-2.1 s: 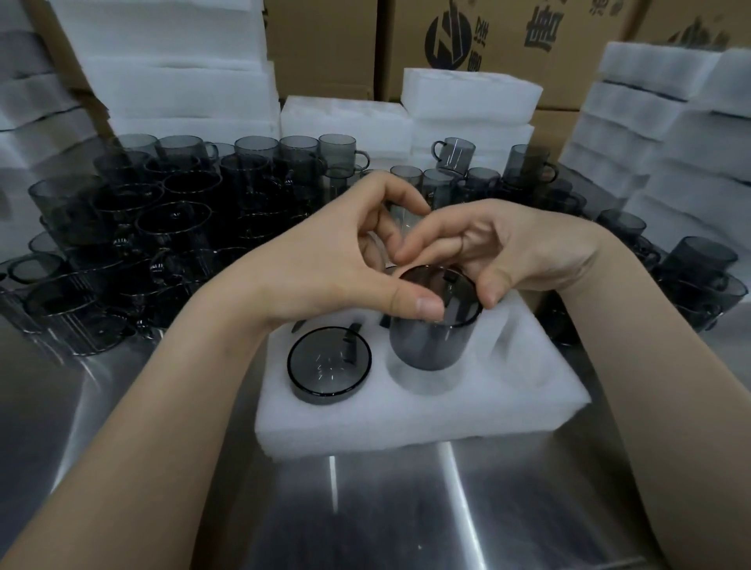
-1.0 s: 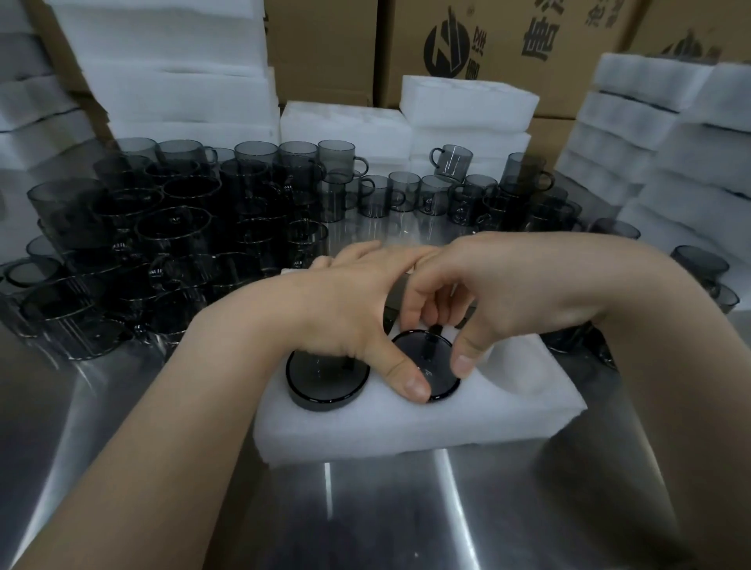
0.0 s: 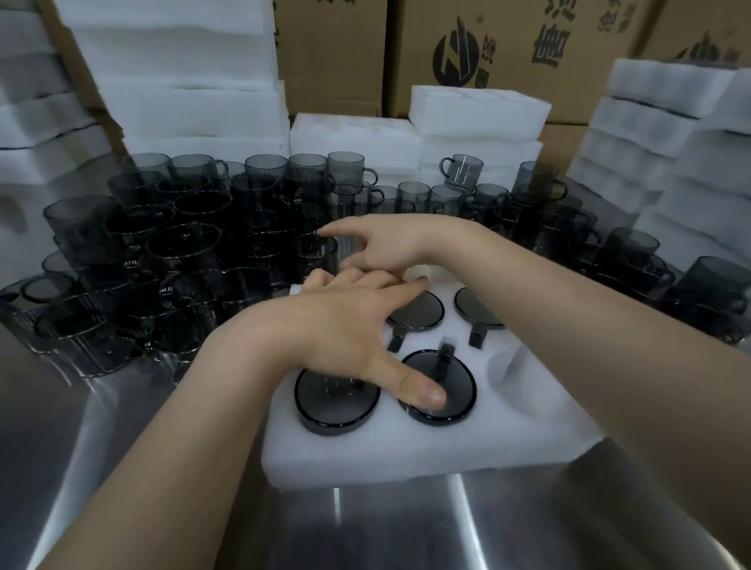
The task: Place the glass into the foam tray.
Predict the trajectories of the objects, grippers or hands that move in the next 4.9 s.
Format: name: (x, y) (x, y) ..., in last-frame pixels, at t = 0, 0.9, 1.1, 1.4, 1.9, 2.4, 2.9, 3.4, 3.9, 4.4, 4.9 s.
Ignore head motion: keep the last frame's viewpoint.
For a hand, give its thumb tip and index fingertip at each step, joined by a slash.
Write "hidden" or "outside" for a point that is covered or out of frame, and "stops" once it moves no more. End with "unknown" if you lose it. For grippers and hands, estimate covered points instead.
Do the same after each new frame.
smoky gray glass mug: (317, 255) (371, 223) (378, 228) (391, 234) (384, 218) (400, 242) (382, 215) (391, 227) (396, 225) (407, 216) (412, 228)
left hand: (442, 408)/(432, 275) (398, 249)/(363, 205) (401, 257)/(378, 209) (413, 272)/(391, 219) (401, 255)/(374, 202) (427, 279)/(399, 215) (412, 238)/(374, 179) (415, 260)/(403, 188) (421, 255)/(391, 173) (409, 258)/(387, 156) (412, 263)/(421, 175)
right hand: (343, 265)/(317, 232) (381, 235)/(383, 205) (391, 242)/(384, 202) (377, 230)/(402, 217) (412, 215)/(387, 191) (405, 184)/(420, 216) (386, 224)/(382, 170) (391, 193)/(382, 187) (418, 176)/(378, 176) (425, 168)/(365, 205) (416, 180)/(385, 208)

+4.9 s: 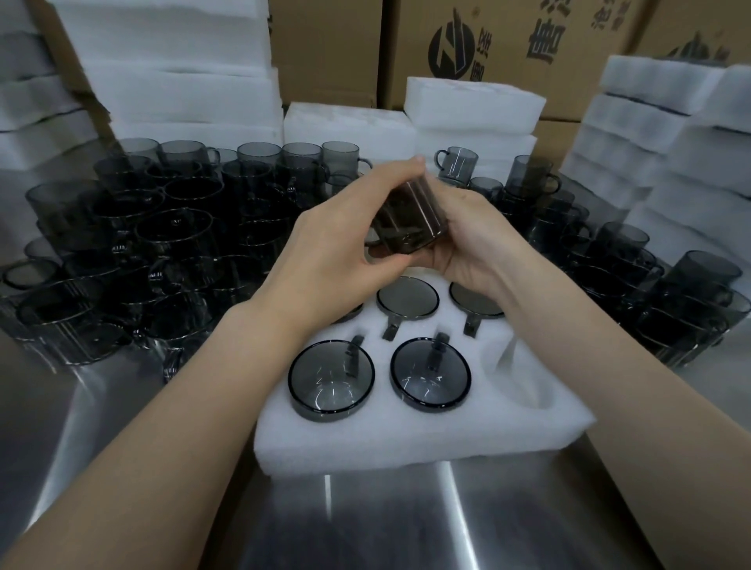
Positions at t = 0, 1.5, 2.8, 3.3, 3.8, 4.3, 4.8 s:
smoky gray glass mug: (408, 215) (381, 213) (377, 189) (395, 204) (384, 199) (394, 203) (396, 201)
left hand: (408, 252)/(417, 161) (341, 245)/(403, 171) (398, 223)/(369, 155) (405, 239)/(387, 162) (404, 206)/(363, 140) (422, 240)/(382, 152) (416, 235)/(399, 173)
right hand: (412, 168)/(380, 197) (405, 179)/(432, 218) (415, 168)/(391, 176) (398, 178)/(380, 183) (421, 154)/(378, 156) (385, 208)/(405, 177) (421, 171)/(413, 176)

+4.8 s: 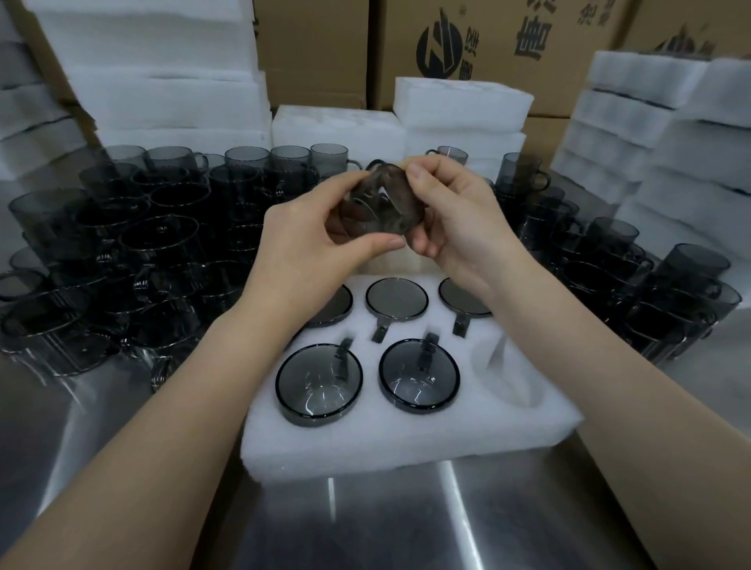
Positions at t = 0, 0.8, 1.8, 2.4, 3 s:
smoky gray glass mug: (383, 202) (382, 216) (521, 353) (527, 353) (520, 372)
left hand: (403, 236)/(384, 175) (403, 247)/(385, 170) (536, 395)/(561, 283) (582, 401)/(538, 312) (555, 382)/(544, 300)
right hand: (407, 171)/(399, 177) (401, 158)/(405, 187) (471, 172)/(455, 188) (456, 179)/(444, 193) (426, 200)/(419, 226)

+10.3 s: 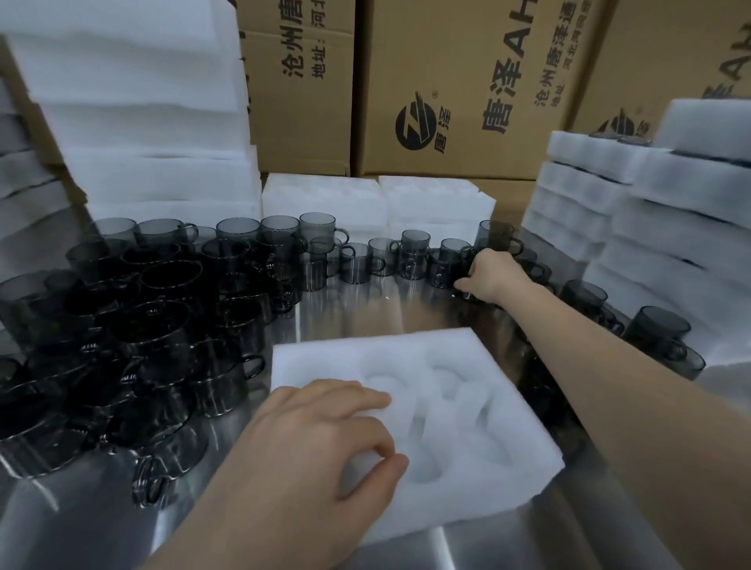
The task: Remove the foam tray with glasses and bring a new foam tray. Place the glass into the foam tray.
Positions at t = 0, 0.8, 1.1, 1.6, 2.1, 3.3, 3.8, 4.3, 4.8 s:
smoky gray glass mug: (475, 286) (352, 284) (364, 300) (375, 298) (376, 301) (385, 310) (371, 288) (377, 293) (358, 286)
left hand: (408, 472)/(395, 489) (390, 323)/(358, 264) (393, 334)/(375, 283) (398, 338)/(381, 279) (396, 342)/(393, 290) (397, 345)/(391, 280) (377, 312)/(377, 274) (405, 325)/(367, 287) (372, 311)/(355, 248)
right hand: (460, 283)/(477, 293) (356, 295)/(356, 254) (346, 303)/(361, 283) (388, 269)/(385, 288) (347, 311)/(386, 291) (384, 271)/(402, 284) (396, 288)/(369, 263) (414, 248)/(396, 264) (393, 265)/(396, 304)

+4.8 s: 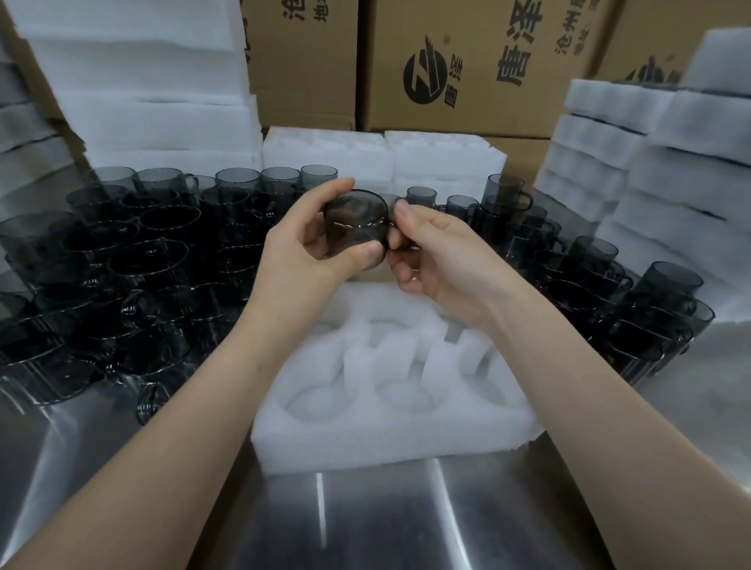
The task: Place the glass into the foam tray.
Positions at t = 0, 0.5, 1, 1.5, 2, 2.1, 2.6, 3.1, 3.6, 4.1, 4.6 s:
smoky gray glass mug: (357, 227) (360, 230) (364, 239) (379, 245) (370, 233) (380, 228) (377, 226) (375, 225) (381, 226) (375, 230) (373, 224)
left hand: (371, 252)/(354, 187) (374, 229)/(355, 219) (390, 268)/(356, 215) (397, 282)/(385, 219) (411, 282)/(361, 176) (401, 269)/(375, 186) (403, 266)/(365, 201) (398, 273)/(365, 186) (400, 268)/(371, 180) (399, 263)/(375, 189) (367, 227)/(352, 174)
right hand: (393, 206)/(395, 244) (402, 188)/(396, 227) (404, 190)/(387, 196) (381, 205)/(393, 221) (363, 221)/(392, 175) (373, 205)/(390, 179) (403, 185)/(366, 190) (397, 184)/(347, 216) (401, 192)/(352, 221) (399, 189)/(369, 215) (394, 200)/(377, 211)

